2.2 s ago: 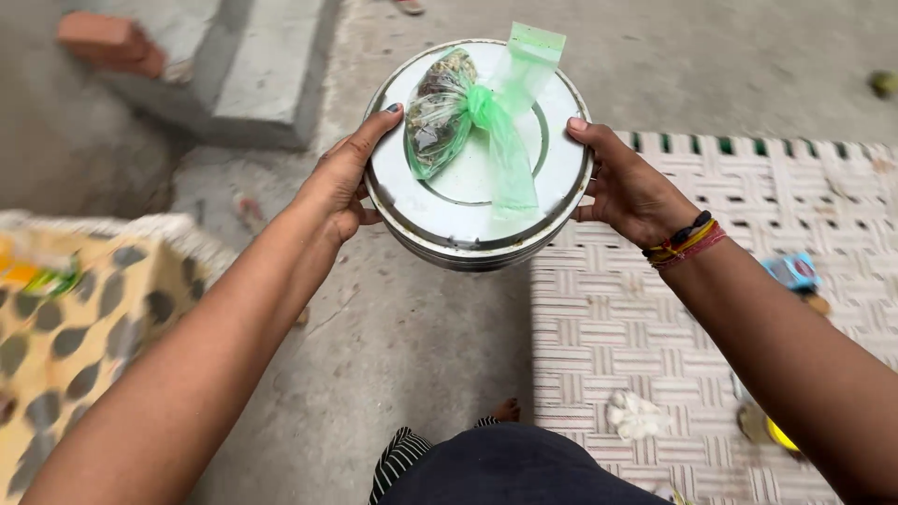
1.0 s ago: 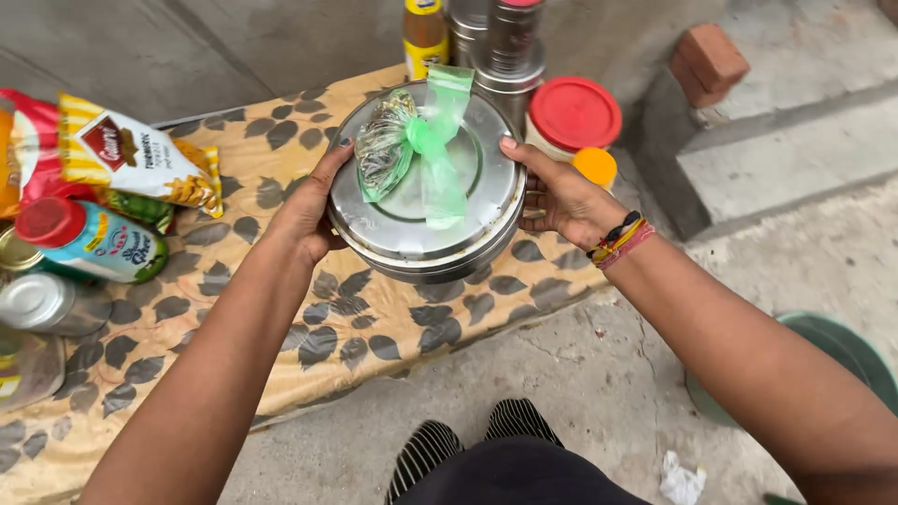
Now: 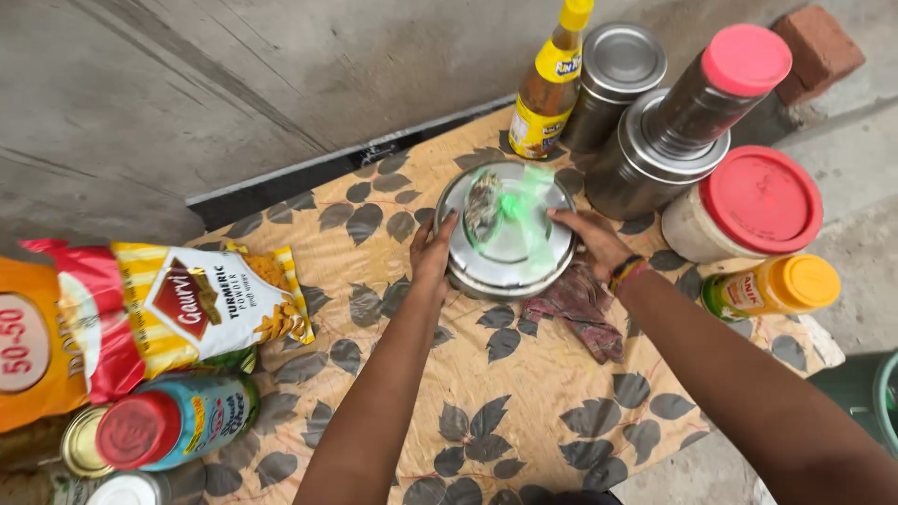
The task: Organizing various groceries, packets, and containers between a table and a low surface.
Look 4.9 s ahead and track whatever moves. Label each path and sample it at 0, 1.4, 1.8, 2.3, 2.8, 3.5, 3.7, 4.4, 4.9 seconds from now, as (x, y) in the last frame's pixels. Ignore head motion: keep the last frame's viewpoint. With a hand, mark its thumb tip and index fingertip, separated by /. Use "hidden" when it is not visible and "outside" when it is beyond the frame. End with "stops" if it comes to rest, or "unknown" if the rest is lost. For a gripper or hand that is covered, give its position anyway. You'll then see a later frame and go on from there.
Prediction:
round steel tin with green bag on its lid: (505, 231) (529, 207) stops
pink checked cloth: (578, 309) (632, 382) (717, 361) (700, 359) stops
left hand: (457, 216)/(435, 217) (621, 374)/(625, 359) (807, 386)/(808, 348) outside outside outside outside outside outside
right hand: (552, 212)/(551, 219) (669, 369)/(650, 363) (892, 409)/(867, 390) outside outside outside outside outside outside

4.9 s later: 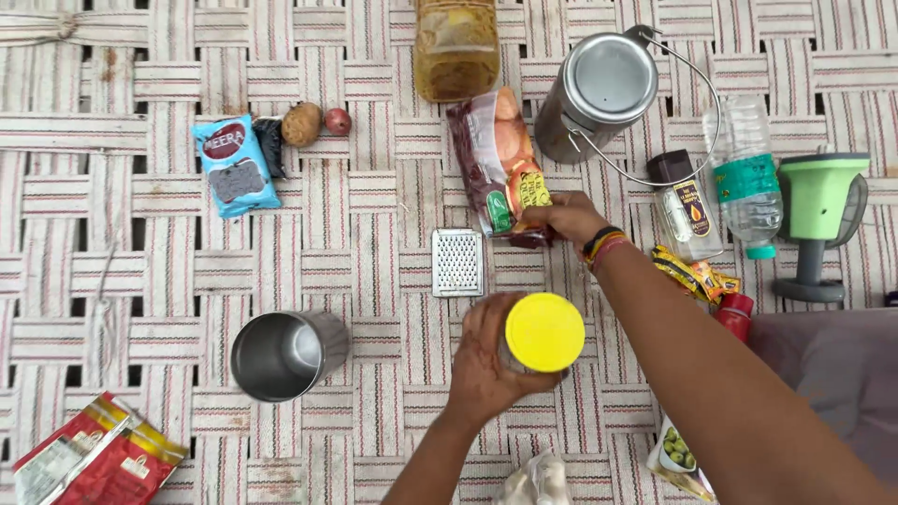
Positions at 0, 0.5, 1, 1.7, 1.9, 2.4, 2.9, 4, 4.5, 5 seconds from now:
small pickle jar with yellow lid: (539, 335) (490, 465) hidden hidden hidden hidden hidden hidden hidden hidden
maroon and orange snack packet: (498, 166) (527, 266) hidden hidden hidden hidden hidden hidden hidden hidden
left hand: (560, 376)/(527, 297) outside/(440, 395) unknown
right hand: (524, 213)/(529, 211) (580, 323)/(563, 304) unknown

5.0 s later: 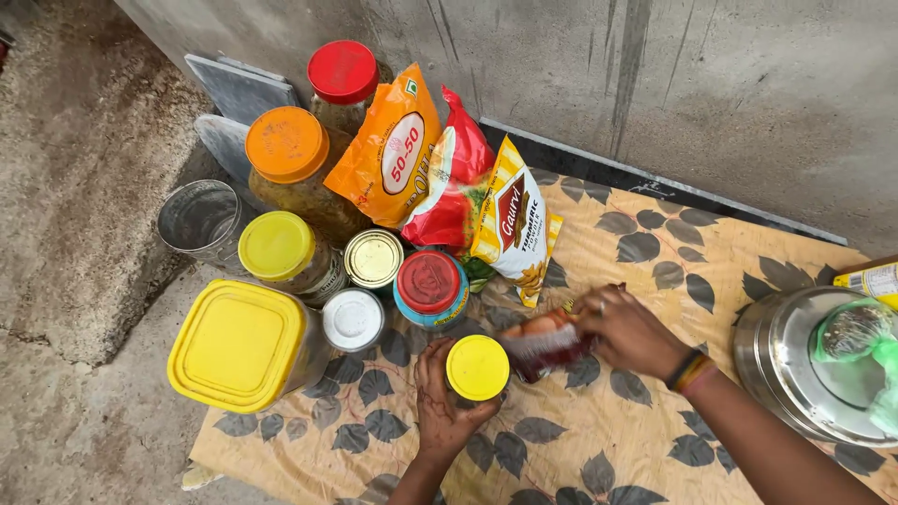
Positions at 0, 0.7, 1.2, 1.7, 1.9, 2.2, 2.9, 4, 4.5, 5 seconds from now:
small pickle jar with yellow lid: (476, 372) (476, 359) (474, 360) (504, 315) (506, 306) (505, 310) (505, 310) hidden hidden hidden
maroon and orange snack packet: (547, 341) (580, 333) (557, 256) (574, 247) (575, 245) (567, 237) (639, 335) hidden hidden hidden
left hand: (494, 394)/(452, 340) (496, 381)/(451, 332) (497, 378)/(447, 334) (532, 332)/(476, 297) (532, 326)/(475, 296) (534, 366)/(477, 338) (543, 359)/(646, 334) unknown
right hand: (598, 333)/(585, 328) (596, 297)/(587, 293) (566, 244)/(571, 202) (560, 293)/(575, 257) (569, 281)/(569, 255) (556, 269)/(559, 243) outside unknown

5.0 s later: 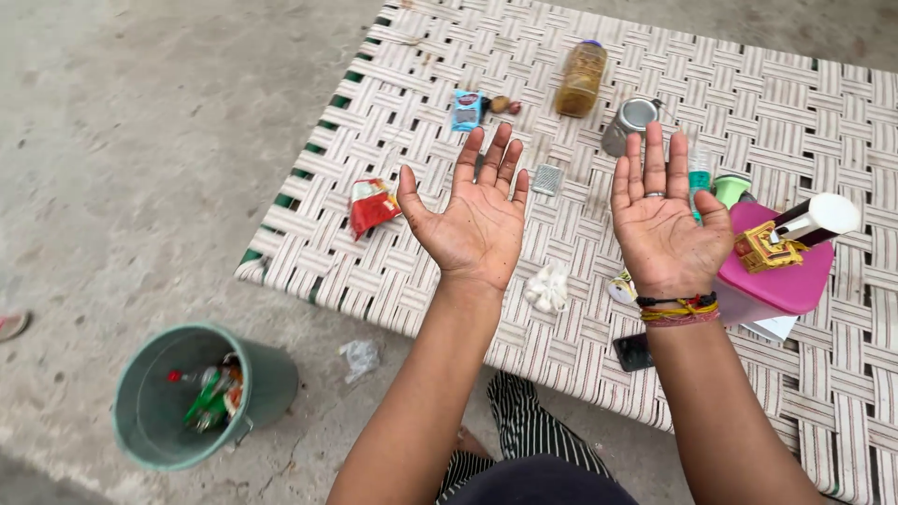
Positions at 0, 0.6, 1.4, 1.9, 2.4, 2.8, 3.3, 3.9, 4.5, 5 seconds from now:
large pickle jar with blue lid: (579, 79) (579, 79) (579, 72) (558, 126) (560, 133) (569, 136) (567, 136) (820, 297) outside outside
steel milk can with wire handle: (631, 123) (631, 123) (631, 123) (631, 123) (631, 123) (646, 113) (687, 89) outside hidden outside
left hand: (401, 169)/(481, 133) (507, 55)/(542, 63) (502, 129)/(525, 132) (541, 119)/(519, 109) (556, 136)/(537, 126) (565, 138)/(544, 128) (557, 134)/(542, 123) (777, 287)/(824, 249) outside outside
right hand: (705, 188)/(678, 131) (624, 96)/(611, 97) (560, 89)/(604, 81) (578, 154)/(565, 151) (675, 154)/(675, 159) (682, 67)/(675, 70) (778, 32)/(755, 33) outside unknown

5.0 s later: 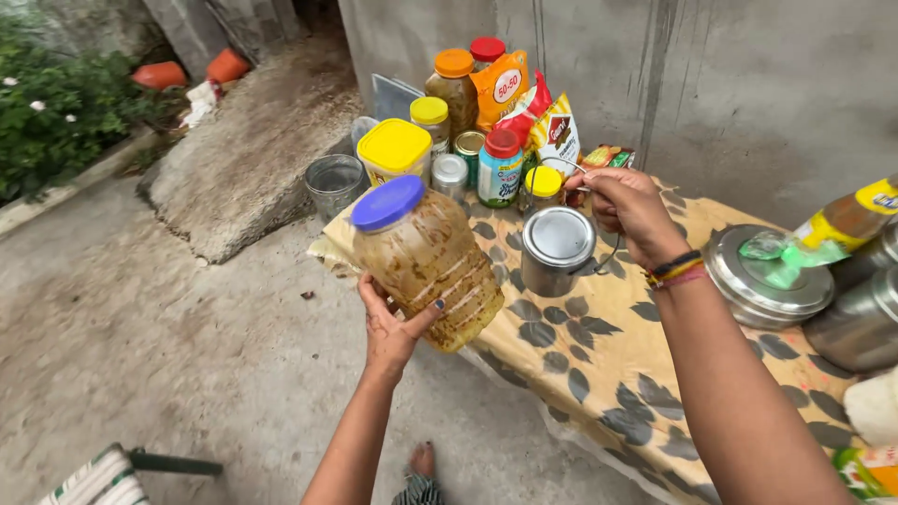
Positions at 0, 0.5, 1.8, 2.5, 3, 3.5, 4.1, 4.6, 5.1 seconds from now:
large pickle jar with blue lid: (427, 265) (381, 185) (494, 136) (703, 157) (460, 138) (353, 194) stops
steel milk can with wire handle: (557, 250) (458, 191) (450, 195) stops
left hand: (438, 303)/(376, 264) (389, 222)/(345, 187) (494, 170)/(455, 133) (652, 186)/(657, 139) (448, 178)/(413, 130) (374, 227)/(324, 211) (361, 230)/(310, 189) (298, 108)/(328, 84) (505, 97)/(559, 97)
right hand: (591, 180)/(572, 187) (473, 138)/(471, 142) (515, 207)/(544, 178) (672, 214)/(692, 198) (451, 200)/(456, 182) (359, 230)/(387, 193) (366, 237)/(400, 210) (514, 121)/(501, 116) (704, 142)/(700, 123)

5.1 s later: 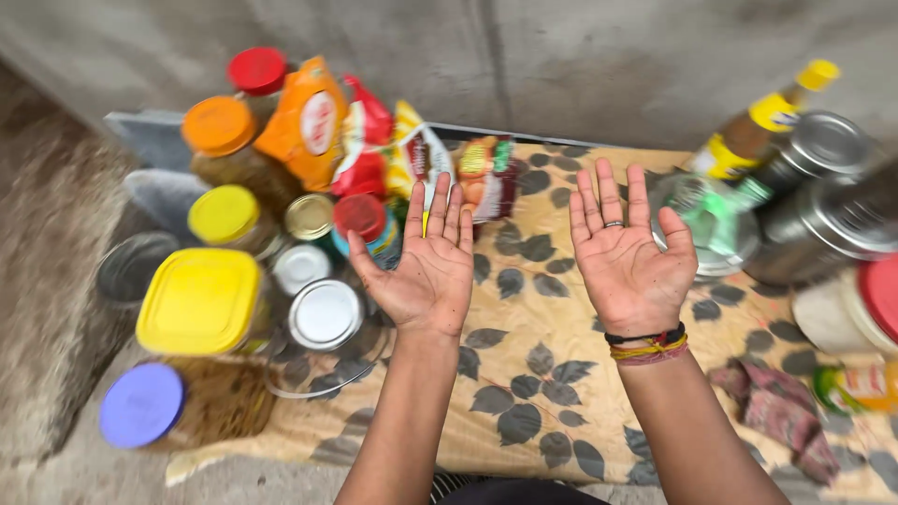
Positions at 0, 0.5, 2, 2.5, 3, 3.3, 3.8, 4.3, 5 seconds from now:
left hand: (348, 231)/(423, 179) (513, 174)/(607, 159) unknown
right hand: (666, 205)/(634, 160) (896, 321)/(890, 245) unknown

